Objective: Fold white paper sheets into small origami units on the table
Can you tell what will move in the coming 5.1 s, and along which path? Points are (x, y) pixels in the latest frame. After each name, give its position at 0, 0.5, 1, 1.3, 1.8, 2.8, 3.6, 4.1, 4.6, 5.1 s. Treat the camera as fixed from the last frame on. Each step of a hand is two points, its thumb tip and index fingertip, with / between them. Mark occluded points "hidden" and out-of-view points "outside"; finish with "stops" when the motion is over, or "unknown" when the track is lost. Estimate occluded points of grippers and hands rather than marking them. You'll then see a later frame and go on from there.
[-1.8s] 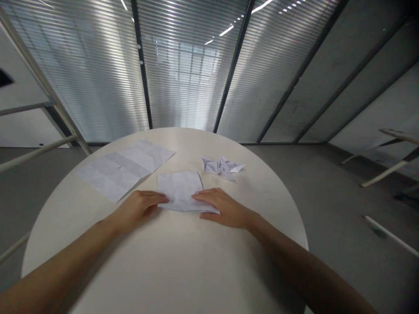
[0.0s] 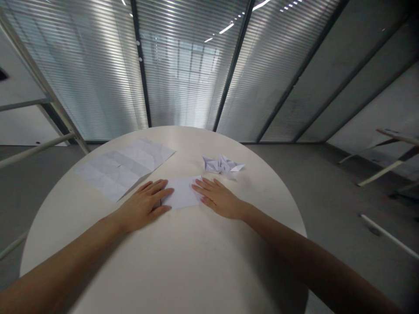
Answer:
left hand: (167, 208)/(173, 190) (170, 208)/(167, 176) (172, 206)/(171, 178) (171, 203)/(173, 177) (173, 213)/(186, 201) (172, 211)/(179, 190) (173, 214)/(187, 205) (173, 215)/(187, 209) (177, 216)/(189, 210) (177, 217)/(189, 209)
right hand: (202, 199)/(192, 188) (200, 201)/(198, 176) (202, 198)/(198, 173) (203, 194)/(203, 169) (210, 200)/(195, 186) (200, 212)/(197, 211) (198, 201)/(194, 195) (203, 213)/(197, 204) (190, 213)/(192, 210) (193, 210)/(200, 205)

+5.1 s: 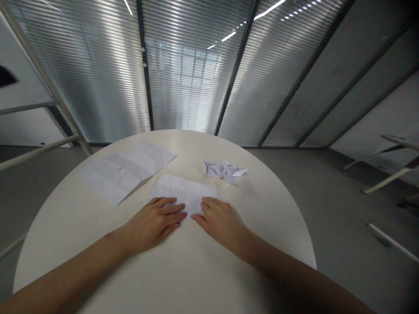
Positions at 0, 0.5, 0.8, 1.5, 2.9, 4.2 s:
left hand: (178, 224)/(189, 216) (177, 235)/(191, 222) (180, 235)/(194, 222) (157, 235)/(187, 219) (182, 218)/(179, 207) (175, 199)/(182, 198)
right hand: (194, 216)/(201, 212) (197, 215)/(203, 204) (196, 216)/(193, 209) (190, 221)/(194, 202) (191, 211)/(192, 202) (193, 200)/(188, 197)

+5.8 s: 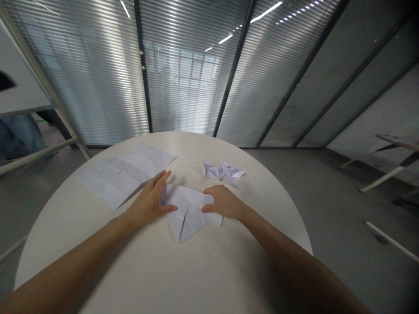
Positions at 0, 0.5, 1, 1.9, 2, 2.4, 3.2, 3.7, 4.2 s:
white paper sheet for origami: (187, 209) (187, 190) (187, 196) (189, 191) (189, 191) (191, 192) (194, 181) (182, 193) (188, 197)
left hand: (174, 206)/(171, 174) (165, 190)/(165, 185) (170, 214)/(176, 210) (170, 204)/(188, 200) (171, 207)/(187, 204) (176, 207)/(185, 203) (180, 195)/(177, 199) (190, 201)/(190, 200) (191, 206)/(190, 204)
right hand: (203, 211)/(203, 201) (218, 188)/(211, 192) (206, 206)/(199, 205) (208, 201)/(192, 197) (208, 204)/(193, 200) (214, 203)/(207, 203) (220, 187)/(215, 180) (180, 219)/(191, 205) (187, 212)/(192, 198)

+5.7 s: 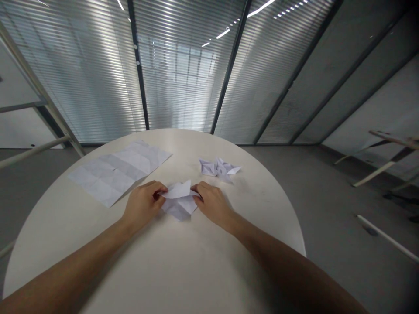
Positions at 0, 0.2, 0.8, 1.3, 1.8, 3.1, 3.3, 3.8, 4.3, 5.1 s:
left hand: (160, 196)/(166, 193) (158, 196)/(166, 192) (168, 210)/(183, 210) (179, 213)/(176, 211) (175, 205)/(174, 205) (181, 214)/(181, 199) (177, 207)/(178, 200) (177, 207)/(178, 203) (178, 209)/(180, 208) (176, 212)/(178, 213)
right hand: (198, 195)/(191, 193) (199, 199)/(189, 196) (198, 190)/(204, 196) (191, 197)/(191, 195) (193, 209)/(185, 201) (185, 204)/(185, 207) (186, 202)/(187, 209) (187, 200)/(188, 204) (188, 200)/(191, 205) (189, 201)/(186, 203)

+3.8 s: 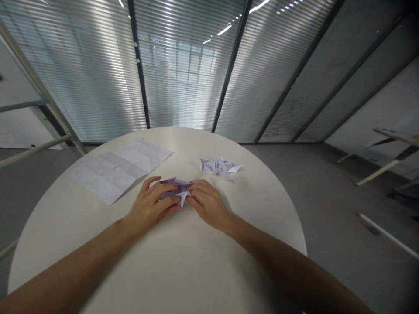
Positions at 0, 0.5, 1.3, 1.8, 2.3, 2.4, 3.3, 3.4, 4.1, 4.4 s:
left hand: (177, 205)/(178, 201) (178, 206)/(179, 205) (176, 209)/(177, 210) (175, 208)/(177, 208) (176, 207)/(177, 207) (176, 208)/(177, 208) (178, 209)/(187, 197) (176, 207)/(188, 197) (177, 207)/(180, 198) (179, 209)/(180, 206)
right hand: (187, 197)/(188, 201) (188, 197)/(191, 202) (188, 199)/(186, 200) (191, 199)/(185, 200) (191, 199)/(183, 199) (192, 198)/(184, 199) (189, 204)/(184, 193) (187, 205)/(186, 194) (193, 210)/(200, 207) (194, 207)/(196, 208)

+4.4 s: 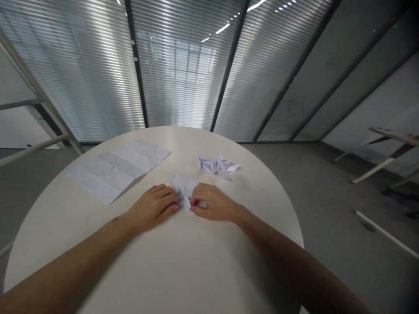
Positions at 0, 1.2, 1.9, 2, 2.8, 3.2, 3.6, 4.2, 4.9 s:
white paper sheet for origami: (184, 192) (183, 200) (181, 201) (181, 202) (179, 197) (176, 194) (177, 194) (179, 199) (179, 203)
left hand: (178, 208)/(179, 206) (175, 214)/(182, 205) (166, 214)/(173, 213) (165, 213)/(172, 212) (177, 214)/(188, 214) (177, 217)/(182, 212) (173, 210)/(175, 212) (172, 221)/(176, 200) (166, 194)/(172, 188)
right hand: (193, 206)/(195, 207) (189, 215)/(189, 209) (188, 216)/(180, 217) (188, 216)/(181, 218) (201, 200)/(187, 195) (200, 202)/(189, 198) (193, 212)/(191, 200) (189, 215)/(190, 204) (191, 196)/(194, 197)

